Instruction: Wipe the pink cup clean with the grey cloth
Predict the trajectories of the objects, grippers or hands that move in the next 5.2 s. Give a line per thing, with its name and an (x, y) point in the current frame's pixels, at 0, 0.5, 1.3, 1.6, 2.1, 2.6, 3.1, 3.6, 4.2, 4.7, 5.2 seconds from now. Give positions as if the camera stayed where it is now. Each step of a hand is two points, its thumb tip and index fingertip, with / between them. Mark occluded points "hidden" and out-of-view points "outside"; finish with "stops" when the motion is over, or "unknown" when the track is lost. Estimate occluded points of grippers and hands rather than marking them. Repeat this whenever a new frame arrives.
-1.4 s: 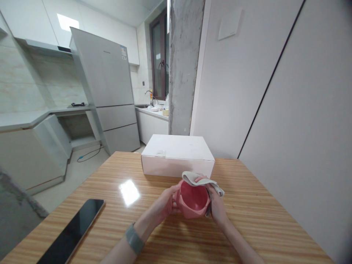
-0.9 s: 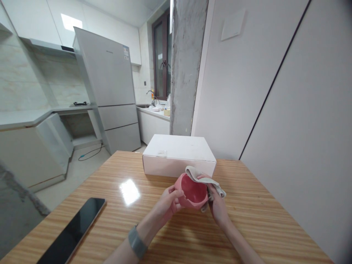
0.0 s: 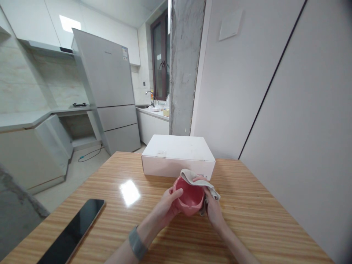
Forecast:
pink faceted cup: (189, 196) (190, 198) (193, 195) (191, 205) (191, 196) (190, 194) (192, 195) (188, 192) (190, 196) (189, 201) (191, 201)
left hand: (182, 186)/(188, 186) (180, 185)/(187, 184) (182, 189)/(186, 190) (179, 185)/(187, 193) (179, 183)/(188, 187) (182, 188)/(187, 188) (184, 191)/(185, 190) (182, 188)/(185, 187) (180, 187)/(185, 191) (180, 187)/(185, 194) (180, 188)/(184, 195)

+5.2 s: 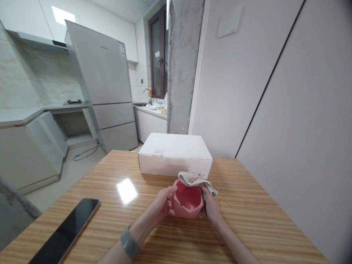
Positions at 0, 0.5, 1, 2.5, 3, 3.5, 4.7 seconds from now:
pink faceted cup: (188, 199) (188, 200) (185, 197) (189, 201) (185, 192) stops
left hand: (177, 187)/(181, 193) (177, 186)/(183, 191) (178, 188)/(180, 189) (177, 186)/(184, 192) (179, 188)/(183, 185) stops

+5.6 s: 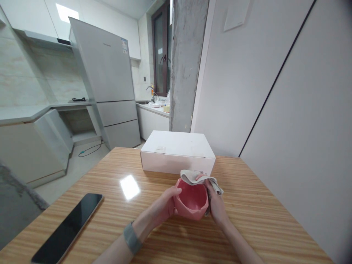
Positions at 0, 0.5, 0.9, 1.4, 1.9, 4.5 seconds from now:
pink faceted cup: (191, 199) (188, 189) (189, 201) (191, 198) (188, 190) (189, 191)
left hand: (182, 189)/(189, 187) (183, 188)/(185, 183) (179, 184)/(184, 190) (180, 184)/(186, 189) (178, 184)/(180, 184) (178, 182)/(180, 187)

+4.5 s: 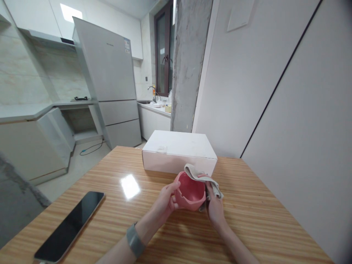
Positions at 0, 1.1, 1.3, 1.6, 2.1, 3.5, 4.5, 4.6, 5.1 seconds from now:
pink faceted cup: (190, 191) (190, 194) (188, 189) (191, 199) (193, 195) (188, 199) (187, 189) (190, 192) (185, 189)
left hand: (180, 182)/(182, 187) (179, 180)/(185, 183) (180, 181)/(185, 183) (180, 181)/(187, 189) (181, 183)/(189, 188) (178, 179)/(183, 190) (181, 184)/(185, 182) (182, 184)/(189, 187) (178, 180)/(184, 181)

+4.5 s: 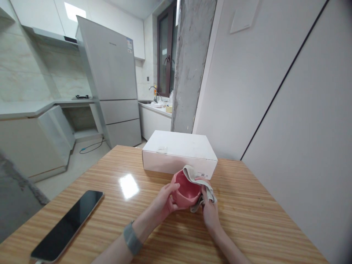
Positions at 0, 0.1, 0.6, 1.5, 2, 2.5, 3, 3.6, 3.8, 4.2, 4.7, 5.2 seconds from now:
pink faceted cup: (186, 190) (189, 193) (185, 191) (186, 189) (187, 194) (188, 200) (190, 195) (186, 190) (191, 196) (186, 189) (187, 193) (191, 199)
left hand: (180, 185)/(184, 183) (181, 185)/(188, 188) (177, 181)/(183, 182) (181, 184)/(184, 181) (178, 182)/(184, 184) (179, 181)/(188, 188) (179, 182)/(188, 183) (179, 182)/(184, 180) (180, 182)/(185, 188) (178, 181)/(181, 186) (178, 183)/(182, 185) (179, 182)/(187, 193)

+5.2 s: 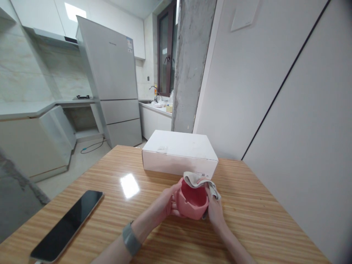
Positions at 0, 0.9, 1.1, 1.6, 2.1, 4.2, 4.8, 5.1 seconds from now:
pink faceted cup: (192, 199) (184, 186) (183, 187) (184, 186) (181, 186) (185, 180) (187, 184) (181, 182)
left hand: (180, 182)/(187, 194) (178, 181)/(183, 178) (180, 182)/(180, 171) (174, 177)/(184, 179) (175, 178)/(180, 178) (174, 178)/(173, 169) (179, 182)/(177, 175) (178, 181)/(171, 172)

